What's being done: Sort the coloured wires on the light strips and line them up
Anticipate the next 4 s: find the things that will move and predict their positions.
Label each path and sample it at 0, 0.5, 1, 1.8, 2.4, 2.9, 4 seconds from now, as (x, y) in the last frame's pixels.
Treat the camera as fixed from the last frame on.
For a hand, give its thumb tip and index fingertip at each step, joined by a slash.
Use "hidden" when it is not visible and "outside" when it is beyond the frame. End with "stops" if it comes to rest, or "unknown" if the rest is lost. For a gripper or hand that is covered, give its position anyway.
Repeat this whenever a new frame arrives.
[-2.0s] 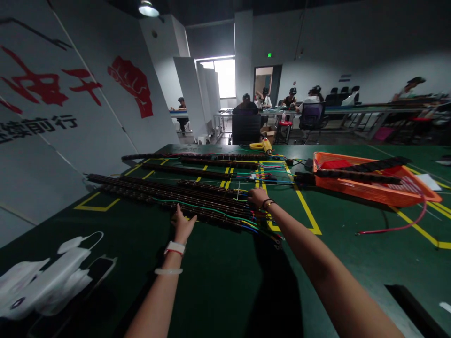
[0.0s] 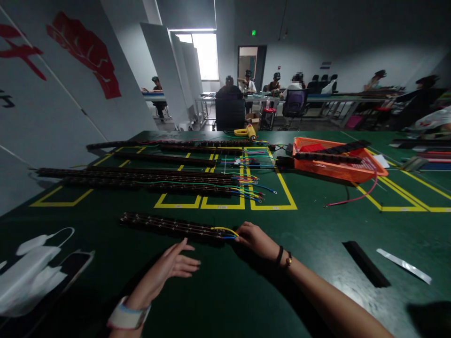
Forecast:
left hand: (188, 238)/(194, 246) (278, 267)/(282, 291) (237, 244)/(242, 242) (230, 225)/(239, 228) (227, 225)/(233, 219) (229, 225)/(236, 224) (230, 227)/(239, 229)
right hand: (236, 238)/(235, 239) (238, 236)/(236, 237) (236, 241)/(240, 242) (239, 232)/(229, 230) (235, 237)/(238, 235) (238, 234)/(237, 233) (248, 238)/(249, 237)

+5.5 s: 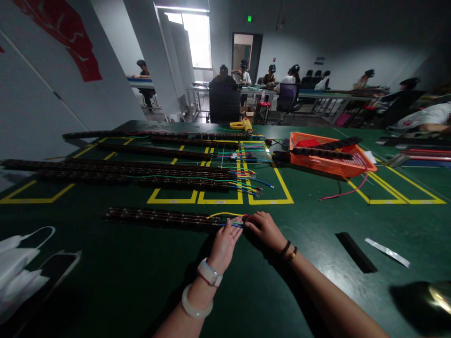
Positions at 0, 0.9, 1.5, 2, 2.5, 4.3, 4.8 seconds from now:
left hand: (229, 219)/(238, 218) (230, 222)/(237, 221) (231, 223)/(239, 224) (230, 224)/(238, 229) (230, 224)/(237, 229) unknown
right hand: (245, 224)/(246, 222) (243, 213)/(244, 205) (245, 222)/(250, 222) (244, 219)/(249, 219) (248, 244)/(257, 242) (257, 225)/(258, 228) (257, 225)/(258, 229)

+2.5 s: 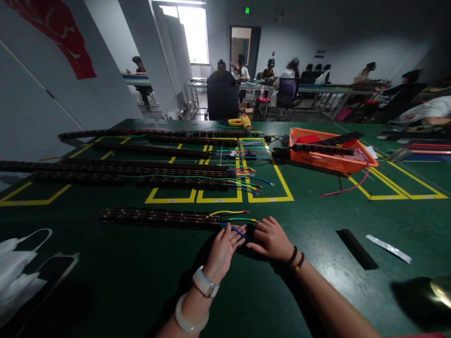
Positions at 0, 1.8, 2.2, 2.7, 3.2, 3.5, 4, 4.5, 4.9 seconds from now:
right hand: (248, 243)/(257, 240) (257, 223)/(258, 227) (257, 224)/(258, 228) (257, 223)/(258, 227) (234, 228)/(232, 211) (234, 229)/(240, 223) (236, 223)/(235, 224) (246, 225)/(240, 217) (248, 234)/(251, 230)

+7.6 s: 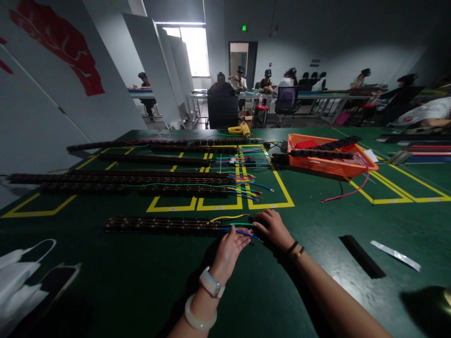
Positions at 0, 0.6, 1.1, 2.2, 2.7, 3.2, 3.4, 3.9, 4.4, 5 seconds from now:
left hand: (232, 222)/(245, 230) (234, 225)/(245, 228) (216, 233)/(223, 237) (230, 216)/(238, 223) (231, 214)/(241, 220) (230, 213)/(242, 219) (232, 216)/(243, 221) (232, 217)/(244, 222) (236, 222)/(243, 223) (236, 222)/(243, 224)
right hand: (254, 224)/(255, 219) (257, 233)/(265, 238) (254, 232)/(262, 232) (235, 227)/(237, 229) (247, 230)/(245, 223) (246, 230)/(247, 225) (245, 232)/(250, 228) (245, 233)/(249, 231) (243, 212)/(250, 210) (249, 217)/(250, 213)

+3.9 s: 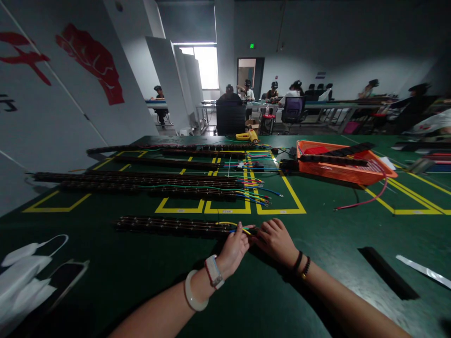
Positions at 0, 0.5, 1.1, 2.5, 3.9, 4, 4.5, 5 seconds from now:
left hand: (241, 221)/(253, 227) (245, 226)/(252, 228) (245, 225)/(252, 228) (247, 228)/(253, 235) (256, 238)/(261, 252) (257, 238)/(261, 253) (265, 249)/(267, 263) (166, 226)/(168, 224)
right hand: (254, 239)/(258, 237) (252, 216)/(259, 214) (258, 221)/(259, 218) (259, 225)/(262, 222) (263, 240)/(273, 242) (263, 240)/(272, 241) (243, 234)/(243, 217) (226, 238)/(226, 221)

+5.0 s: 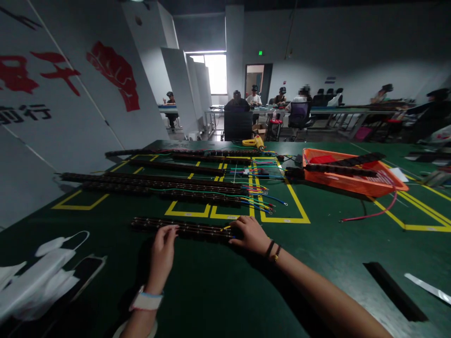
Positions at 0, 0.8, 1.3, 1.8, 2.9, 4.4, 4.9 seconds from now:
short black light strip with yellow, green and blue wires: (182, 228) (196, 207) (196, 208) (196, 208) (196, 208) (201, 206) (200, 199)
long black light strip with white zip tie: (152, 180) (152, 180) (152, 180) hidden (157, 189) (140, 229) (140, 229)
left hand: (175, 229)/(177, 227) (189, 210)/(177, 204) (201, 212)/(179, 203) (189, 204)/(177, 200) (134, 190)/(150, 187) unknown
right hand: (230, 244)/(230, 227) (235, 217)/(238, 207) (247, 178)/(249, 173) unknown

